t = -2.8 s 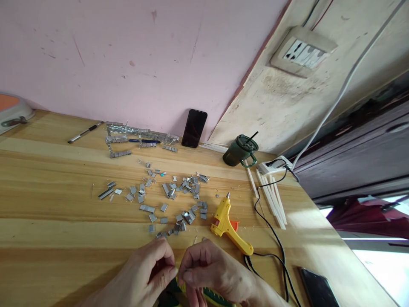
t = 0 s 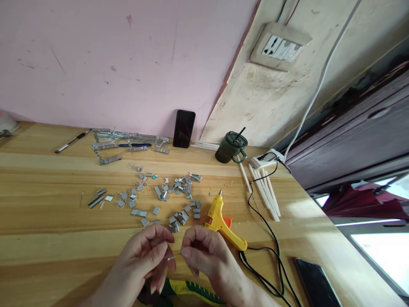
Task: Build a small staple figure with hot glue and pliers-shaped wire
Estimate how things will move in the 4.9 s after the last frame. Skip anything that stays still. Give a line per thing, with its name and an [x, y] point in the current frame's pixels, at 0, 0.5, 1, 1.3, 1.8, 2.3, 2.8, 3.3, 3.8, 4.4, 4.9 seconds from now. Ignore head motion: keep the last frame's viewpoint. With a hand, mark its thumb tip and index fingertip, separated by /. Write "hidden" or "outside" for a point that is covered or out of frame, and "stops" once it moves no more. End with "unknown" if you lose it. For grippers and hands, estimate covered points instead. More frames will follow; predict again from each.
small thin metal wire piece: [174, 256] [174, 252] [173, 254] [172, 252] [171, 254] [168, 254] [174, 266] [172, 258] [173, 269] [175, 249] [167, 256]
left hand: [170, 241]/[172, 246] [166, 252]/[174, 259] [177, 247]/[169, 263] [174, 243]/[166, 262] [170, 255]/[167, 262] [172, 250]/[164, 268] [168, 257]/[164, 275] [174, 250]/[170, 258] [171, 258]/[162, 277] [176, 247]/[174, 254] [173, 238]/[166, 253]
right hand: [178, 252]/[185, 257] [177, 241]/[181, 261] [180, 256]/[174, 271] [175, 255]/[175, 268] [177, 255]/[179, 274] [190, 246]/[179, 261] [174, 271]/[176, 286] [175, 268]/[174, 283] [176, 275]/[180, 296] [177, 248]/[175, 262] [173, 252]/[174, 266]

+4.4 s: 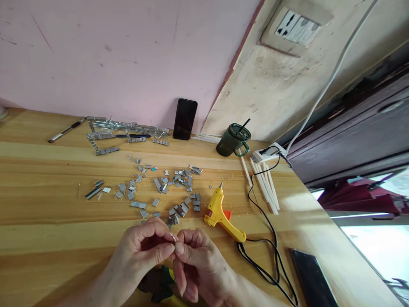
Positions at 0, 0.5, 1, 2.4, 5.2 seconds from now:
pliers with yellow-green handles: [164, 284] [164, 284] [164, 284] [187, 279] hidden
small thin metal wire piece: [175, 241] [166, 249] [175, 242] [158, 222] [164, 253]
left hand: [176, 240]/[174, 246] [173, 231]/[165, 245] [168, 254]/[177, 254] [145, 224]/[156, 219] [160, 248]/[164, 261]
right hand: [178, 241]/[175, 254] [173, 245]/[173, 258] [178, 241]/[183, 247] outside/[188, 287] unknown

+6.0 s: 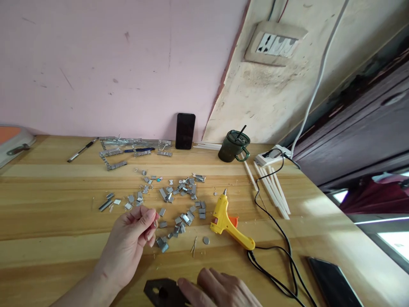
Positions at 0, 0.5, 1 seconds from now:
pliers with yellow-green handles: [176, 288] [166, 298] [171, 293]
small thin metal wire piece: [157, 217] [166, 239] [175, 248]
left hand: [158, 210]/[152, 220] [171, 227]/[161, 241] [176, 235]/[165, 255]

